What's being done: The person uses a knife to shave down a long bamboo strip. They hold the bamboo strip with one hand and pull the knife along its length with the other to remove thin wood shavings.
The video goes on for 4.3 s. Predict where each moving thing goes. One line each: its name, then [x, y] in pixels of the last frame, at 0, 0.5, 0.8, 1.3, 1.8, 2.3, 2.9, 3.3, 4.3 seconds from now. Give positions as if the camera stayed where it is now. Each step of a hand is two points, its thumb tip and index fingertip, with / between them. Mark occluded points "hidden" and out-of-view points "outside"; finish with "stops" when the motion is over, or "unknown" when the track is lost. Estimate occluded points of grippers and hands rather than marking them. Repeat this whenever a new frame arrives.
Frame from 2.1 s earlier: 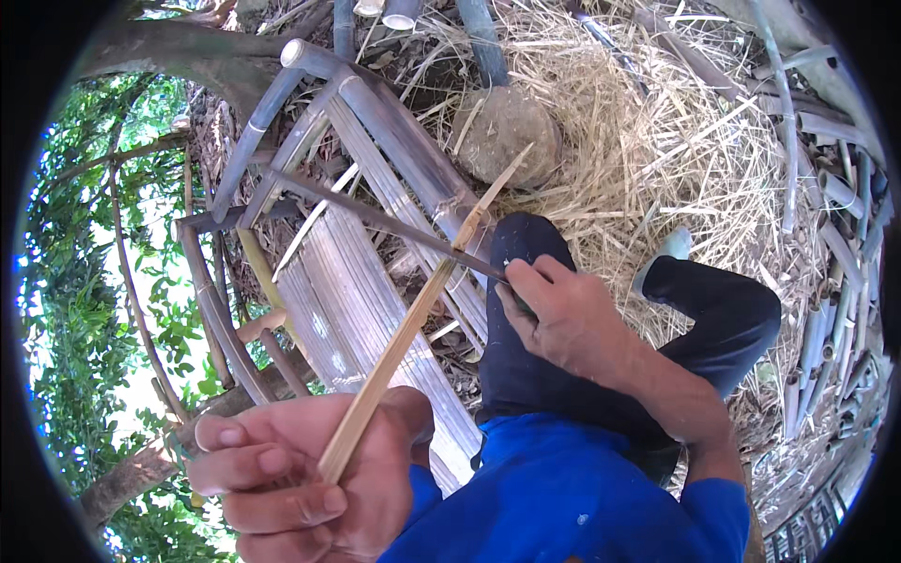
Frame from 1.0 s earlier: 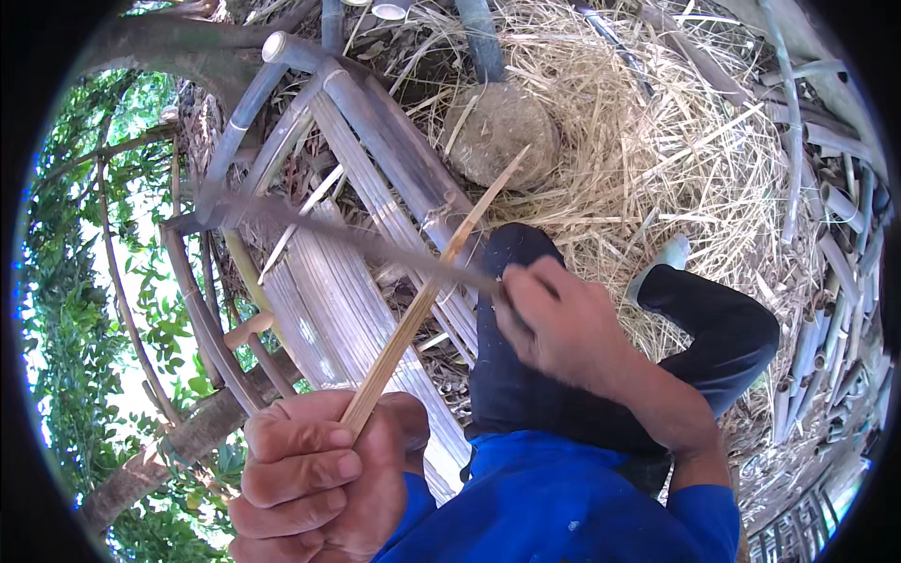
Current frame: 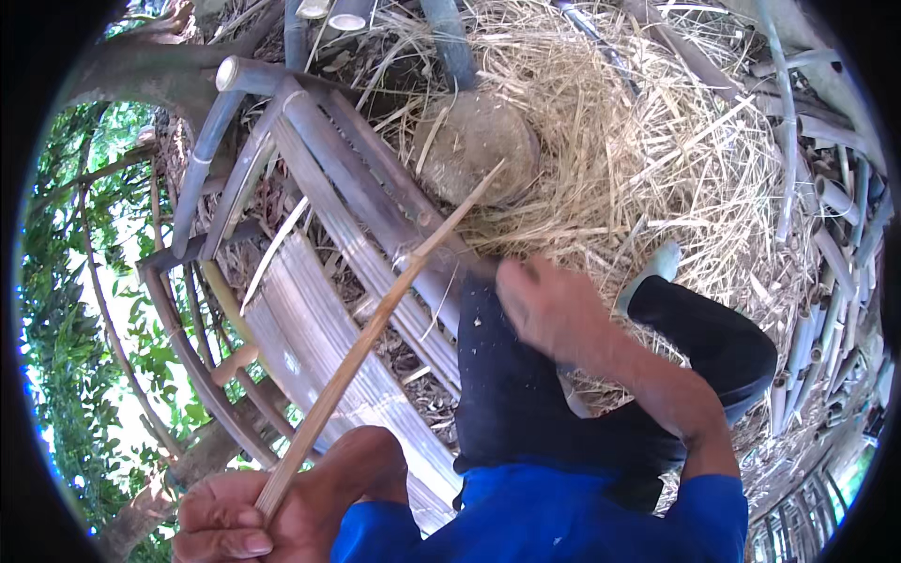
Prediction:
long thin bamboo strip: [366, 339] [403, 283] [404, 265] [413, 238] [424, 223] [437, 233] [451, 226] [450, 219] [232, 444]
long knife with black handle: [429, 251] [515, 189] [461, 173] [483, 147] [514, 139] [511, 134] [498, 134] [510, 140] [438, 304]
left hand: outside outside [239, 559]/[241, 502] [257, 532]/[245, 482] [201, 467]/[252, 451] [222, 443]/[263, 422] [248, 398]/[279, 364] [259, 394]/[284, 353] unknown
right hand: [508, 293]/[512, 281] [551, 205]/[553, 197] [513, 211]/[514, 196] [528, 178]/[529, 173] [535, 174]/[537, 162] [522, 159]/[535, 149] [527, 165]/[540, 159] [523, 168]/[535, 160] [470, 314]/[482, 299]

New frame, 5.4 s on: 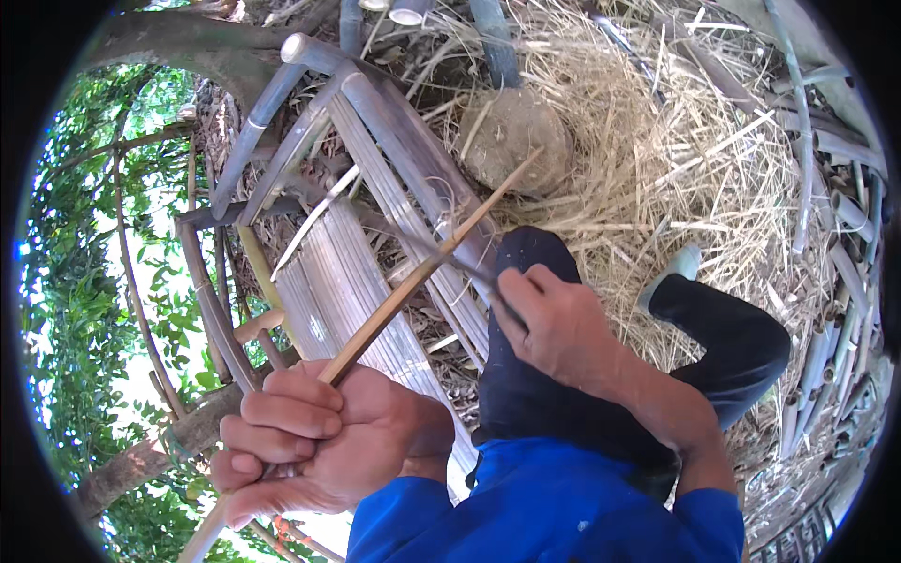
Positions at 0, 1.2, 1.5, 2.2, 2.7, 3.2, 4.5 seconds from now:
long thin bamboo strip: [396, 300] [452, 175] [421, 172] [374, 327] [384, 316] [404, 277] [458, 178]
long knife with black handle: [422, 245] [559, 152] [569, 149] [340, 368] [431, 289] [505, 210] [556, 148]
left hand: [232, 526]/[262, 467] [215, 272]/[253, 262] [170, 319]/[210, 286] [250, 552]/[248, 499] [251, 542]/[269, 490] [250, 516]/[270, 463] [259, 307]/[295, 284]
right hand: [500, 309]/[516, 302] [568, 163]/[573, 157] [574, 171]/[579, 159] [485, 373]/[484, 355] [504, 330]/[506, 315] [536, 244]/[545, 233] [567, 156]/[570, 149]

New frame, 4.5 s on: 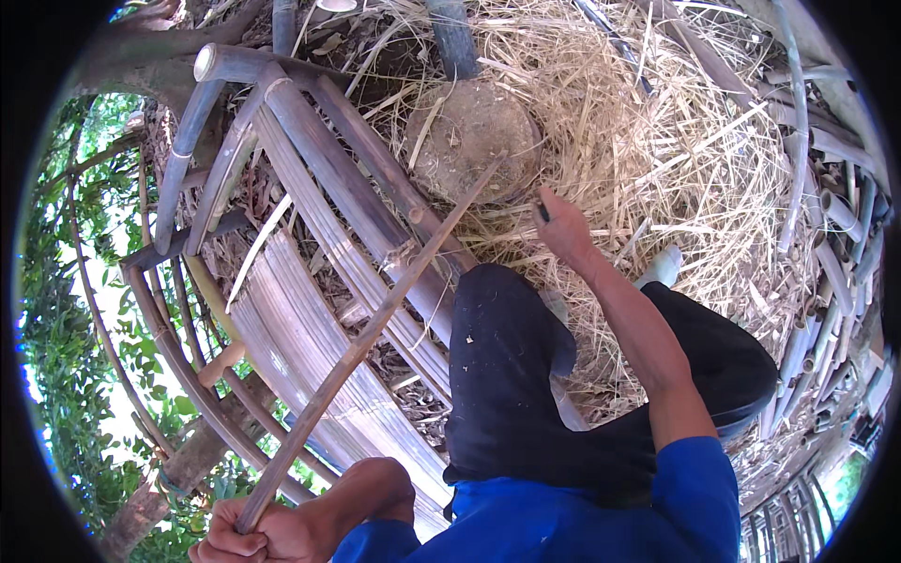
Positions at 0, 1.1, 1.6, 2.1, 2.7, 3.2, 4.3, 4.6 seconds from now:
long thin bamboo strip: [369, 335] outside [322, 509] outside outside [315, 478] hidden hidden
long knife with black handle: [518, 201] [304, 440] [522, 256] [530, 300] [341, 387] [434, 237] hidden hidden
right hand: [532, 213]/[537, 203] [436, 476]/[445, 474] [551, 309]/[558, 292] [532, 327]/[543, 306] [452, 471]/[457, 462] [506, 280]/[511, 268] unknown

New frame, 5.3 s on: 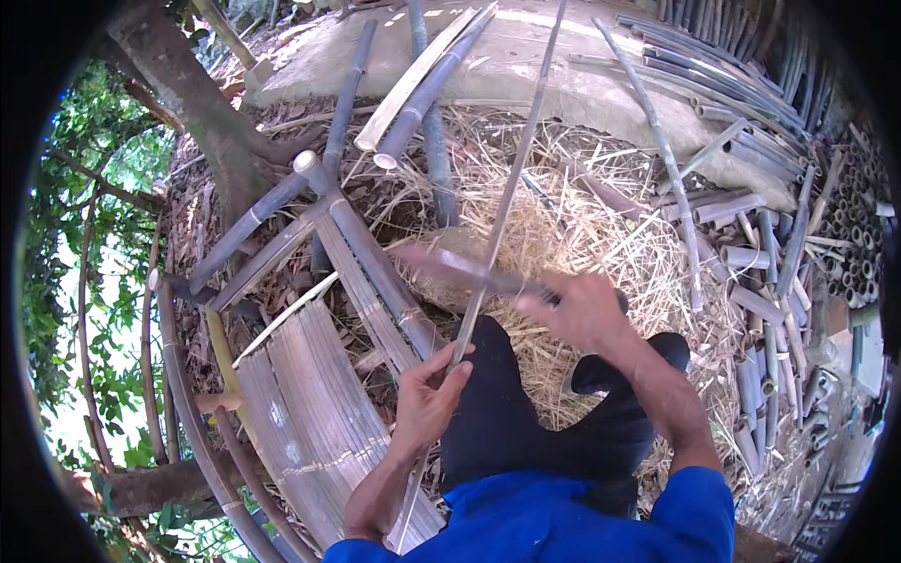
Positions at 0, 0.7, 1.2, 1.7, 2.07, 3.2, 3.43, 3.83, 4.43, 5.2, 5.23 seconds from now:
long thin bamboo strip: [490, 253] [478, 277] [462, 283] [467, 283] [464, 294] [458, 318] [483, 307] [516, 322] [481, 296] [510, 298] [514, 297]
long knife with black handle: [490, 279] [474, 306] [515, 215] [456, 355] [491, 248] [458, 356] [528, 234] [548, 220] [520, 277] [511, 311] [521, 289]
left hand: [470, 370]/[475, 352] [455, 375]/[467, 380] [438, 407]/[446, 393] [459, 374]/[462, 354] [453, 415]/[451, 392] [456, 383]/[459, 357] [457, 409]/[463, 383] [452, 461]/[456, 429] [476, 349]/[475, 332] [484, 394]/[489, 381] [482, 398]/[487, 386]
right hand: [526, 298]/[555, 294] [500, 331]/[531, 314] [540, 244]/[563, 250] [489, 363]/[521, 344] [527, 264]/[552, 262] [495, 356]/[520, 348] [547, 258]/[571, 282] [535, 253]/[529, 265] [537, 301]/[552, 306] [543, 315]/[560, 312] [547, 308]/[562, 307]

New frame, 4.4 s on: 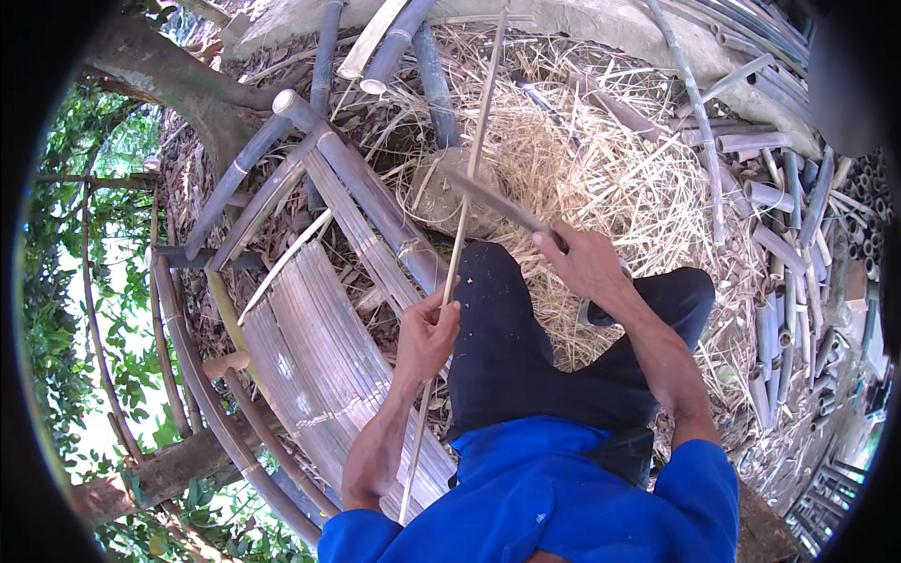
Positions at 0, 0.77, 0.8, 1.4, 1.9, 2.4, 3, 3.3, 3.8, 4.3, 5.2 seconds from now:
long thin bamboo strip: [460, 239] [498, 239] [503, 237] [546, 274] [491, 251] [479, 261] [518, 255] [475, 265] [344, 256] [311, 302] [470, 267]
long knife with black handle: [510, 213] [500, 256] [512, 228] [634, 104] [487, 292] [502, 233] [611, 123] [612, 129] [589, 181] [505, 255] [515, 238]
left hand: [457, 306]/[457, 283] [468, 361]/[475, 343] [466, 366]/[474, 349] [457, 447]/[462, 429] [483, 324]/[484, 308] [464, 346]/[470, 333] [449, 416]/[453, 406] [384, 380]/[388, 362] [178, 364]/[189, 339] [133, 528]/[153, 495] [338, 557]/[370, 434]
right hand: [531, 243]/[552, 247] [540, 262]/[562, 254] [544, 251]/[565, 248] [644, 134]/[654, 151] [516, 306]/[543, 295] [535, 258]/[555, 261] [618, 139]/[635, 161] [612, 117]/[583, 148] [563, 177]/[557, 186] [527, 287]/[524, 264] [543, 274]/[548, 264]

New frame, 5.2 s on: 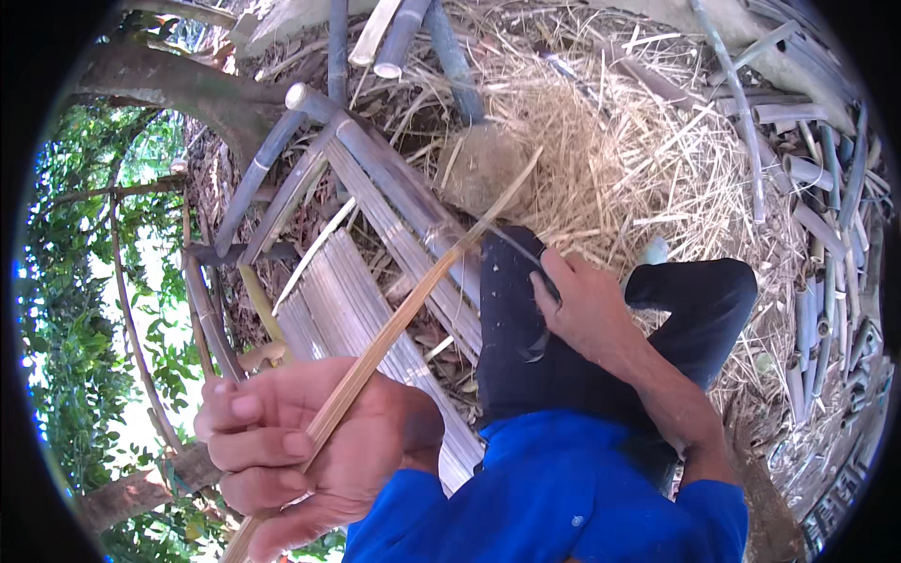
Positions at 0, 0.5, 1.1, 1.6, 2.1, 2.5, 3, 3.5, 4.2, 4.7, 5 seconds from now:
long thin bamboo strip: [404, 314] [445, 238] [447, 144] [459, 178] [449, 178] [455, 162] [477, 118] [415, 158] [479, 136] [481, 121] [481, 132]
long knife with black handle: [510, 241] [440, 220] [541, 142] [428, 221] [403, 245] [533, 167] [558, 144] [538, 172] [489, 152] [490, 127] [500, 133]
left hand: outside/[293, 483] [276, 498]/[322, 414] [332, 198]/[379, 196] [313, 346]/[375, 265] [305, 320]/[365, 246] [329, 276]/[386, 212] [389, 157]/[430, 139] [225, 199]/[285, 180] [415, 121]/[441, 114] [424, 98]/[442, 93] [435, 102]/[442, 111]
right hand: [542, 280]/[547, 268] [523, 256]/[531, 246] [558, 167]/[564, 162] [522, 251]/[521, 238] [511, 262]/[509, 245] [552, 191]/[559, 184] [571, 166]/[576, 160] [565, 207]/[567, 193] [516, 172]/[523, 156] [525, 153]/[529, 145] [530, 154]/[534, 147]

